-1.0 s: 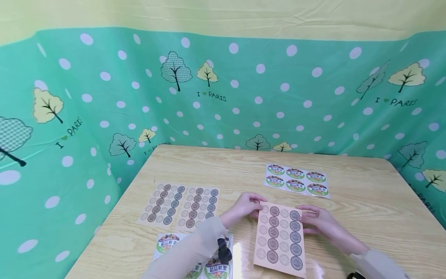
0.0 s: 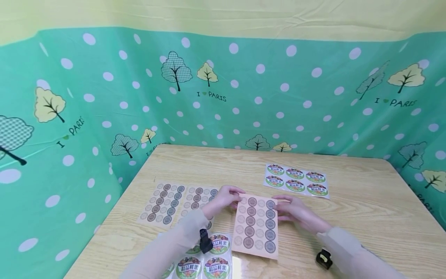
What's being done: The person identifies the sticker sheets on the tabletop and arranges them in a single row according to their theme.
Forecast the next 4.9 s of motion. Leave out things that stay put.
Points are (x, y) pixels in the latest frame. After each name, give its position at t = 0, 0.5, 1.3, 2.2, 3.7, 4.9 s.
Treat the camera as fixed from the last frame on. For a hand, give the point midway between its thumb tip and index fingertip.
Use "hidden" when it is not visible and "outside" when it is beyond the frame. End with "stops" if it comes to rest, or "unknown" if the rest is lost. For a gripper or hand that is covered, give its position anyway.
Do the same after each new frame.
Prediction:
brown sheet of round stickers: (256, 224) (248, 218) (239, 211) (236, 209) stops
left hand: (242, 198) (233, 193) (226, 188) (224, 186) (220, 188) (200, 195)
right hand: (273, 204) (263, 199) (254, 194) (251, 193) (249, 194) (241, 208)

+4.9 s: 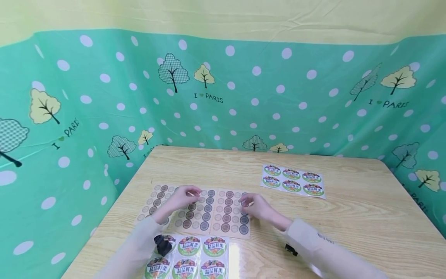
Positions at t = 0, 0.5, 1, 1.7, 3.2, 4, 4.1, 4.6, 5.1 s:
left hand: (197, 196) (184, 205) (171, 215) (161, 228) (156, 246) (153, 248) stops
right hand: (238, 208) (233, 219) (228, 227) (222, 237) (220, 247) (221, 246) (220, 246) (217, 245) (216, 247)

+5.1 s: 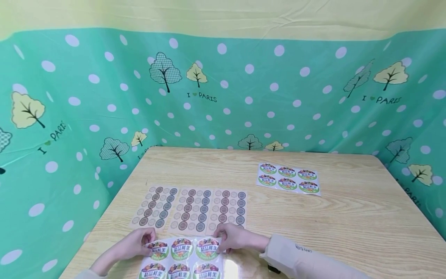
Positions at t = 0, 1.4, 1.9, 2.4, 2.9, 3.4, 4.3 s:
white sheet of colorful fruit stickers: (180, 261) (190, 253) (201, 249) (217, 242) (231, 236) (245, 230) (266, 224)
left hand: (147, 253) (155, 241) (167, 236) (183, 229) (197, 223) (212, 217) (232, 208)
right hand: (213, 249) (223, 238) (234, 233) (249, 227) (263, 220) (278, 216) (299, 211)

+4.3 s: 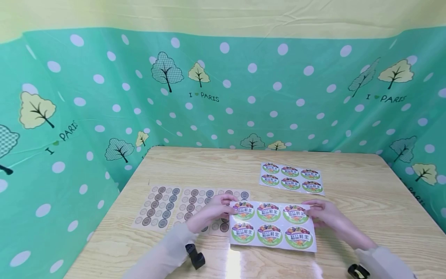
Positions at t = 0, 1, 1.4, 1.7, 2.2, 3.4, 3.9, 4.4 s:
white sheet of colorful fruit stickers: (270, 225) (287, 220) stops
left hand: (236, 209) (254, 205) (257, 205) (257, 206) (256, 209) (257, 209) (257, 209) (258, 204)
right hand: (303, 212) (321, 209) (322, 210) (321, 211) (320, 213) (321, 214) (321, 214) (323, 211)

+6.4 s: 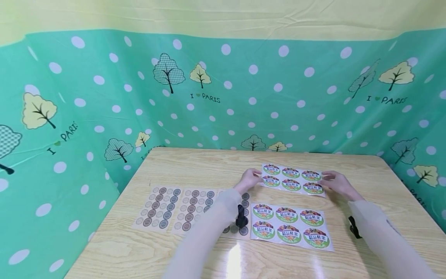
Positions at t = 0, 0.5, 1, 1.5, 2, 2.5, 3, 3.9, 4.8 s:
right hand: (321, 179) (320, 176) (318, 176) (317, 177) (318, 178) (317, 178) (317, 180) (325, 175) (331, 175)

